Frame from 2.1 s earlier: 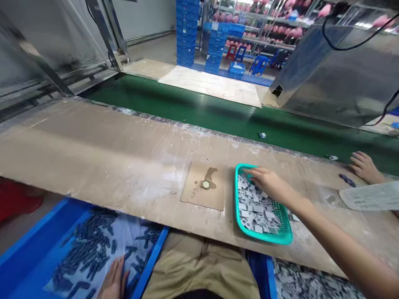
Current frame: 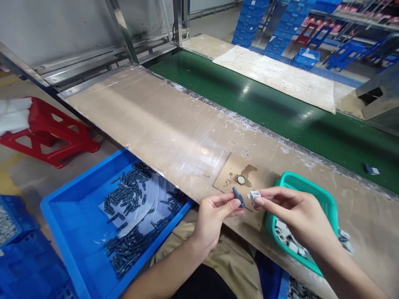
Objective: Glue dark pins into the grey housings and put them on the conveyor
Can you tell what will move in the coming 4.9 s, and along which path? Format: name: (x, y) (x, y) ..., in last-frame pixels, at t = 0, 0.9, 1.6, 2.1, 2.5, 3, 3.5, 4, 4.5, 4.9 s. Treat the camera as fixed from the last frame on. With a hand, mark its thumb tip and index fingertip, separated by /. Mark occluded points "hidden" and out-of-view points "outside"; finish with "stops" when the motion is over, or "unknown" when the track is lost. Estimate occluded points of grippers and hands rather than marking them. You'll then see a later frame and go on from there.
grey plastic housing: hidden (332, 145) (365, 153) stops
dark pin: hidden (328, 141) (361, 150) stops
grey plastic housing: hidden hidden (309, 191) (303, 184) (253, 173) (242, 176) hidden (228, 190) (307, 148) (357, 152)
dark pin: hidden hidden hidden (166, 202) (175, 208) (209, 193) (237, 192) (223, 187) (301, 146) (349, 151)
left hand: (244, 201)/(239, 196) (155, 192)/(152, 186) (169, 205)/(171, 201) (163, 204)/(167, 201) (168, 205)/(172, 203) (213, 202)/(209, 195) (251, 201)/(242, 192) (248, 195)/(241, 194) (189, 177)/(187, 170) (176, 197)/(175, 192)
right hand: (255, 200)/(253, 196) (324, 145)/(324, 144) (287, 192)/(288, 190) (278, 190)/(272, 183) (248, 178)/(244, 174) (246, 181)/(244, 178) (251, 202)/(250, 197) (244, 197)/(244, 195) (300, 147)/(302, 149) (302, 179)/(296, 177)

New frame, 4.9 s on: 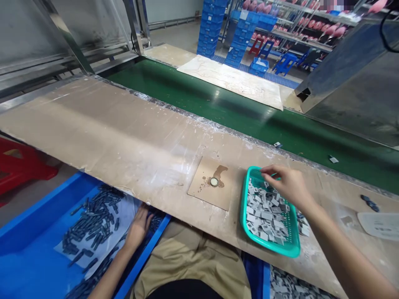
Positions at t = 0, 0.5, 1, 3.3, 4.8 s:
grey plastic housing: hidden hidden (216, 183) hidden (273, 156)
dark pin: hidden hidden (133, 222) hidden (271, 155)
left hand: (153, 214)/(152, 209) (154, 217)/(155, 216) (145, 221)/(143, 217) (149, 209)/(146, 206) (173, 220)/(173, 213)
right hand: (262, 173)/(259, 172) (249, 182)/(249, 183) (225, 184)/(222, 177) unknown

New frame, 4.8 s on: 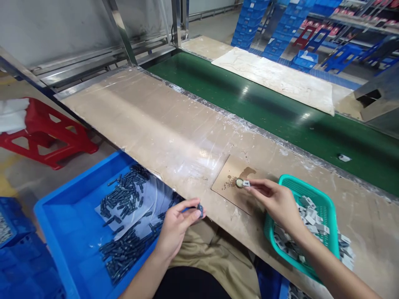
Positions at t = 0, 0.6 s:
grey plastic housing: (246, 183) (245, 208)
dark pin: (200, 209) (238, 206)
left hand: (200, 209)/(198, 202) (241, 210)/(236, 202)
right hand: (247, 187)/(245, 184) (243, 216)/(243, 210)

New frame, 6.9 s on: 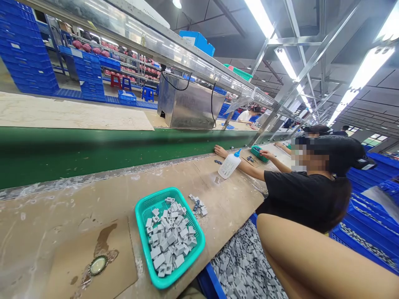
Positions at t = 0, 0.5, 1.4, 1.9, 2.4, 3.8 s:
grey plastic housing: hidden hidden outside outside hidden (176, 171)

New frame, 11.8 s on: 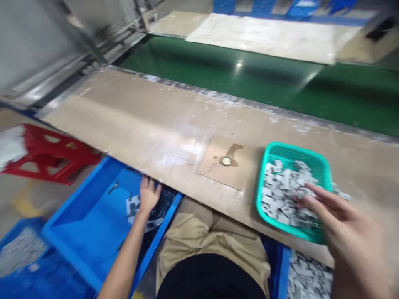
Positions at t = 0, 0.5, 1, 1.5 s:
grey plastic housing: hidden (306, 187) (238, 157) (227, 160)
left hand: (163, 183)/(164, 178) (176, 193)/(177, 192) (169, 188)/(168, 185) (170, 205)/(172, 201)
right hand: (306, 197)/(304, 185) (313, 187)/(303, 183) (239, 159)/(238, 156) (230, 160)/(224, 158)

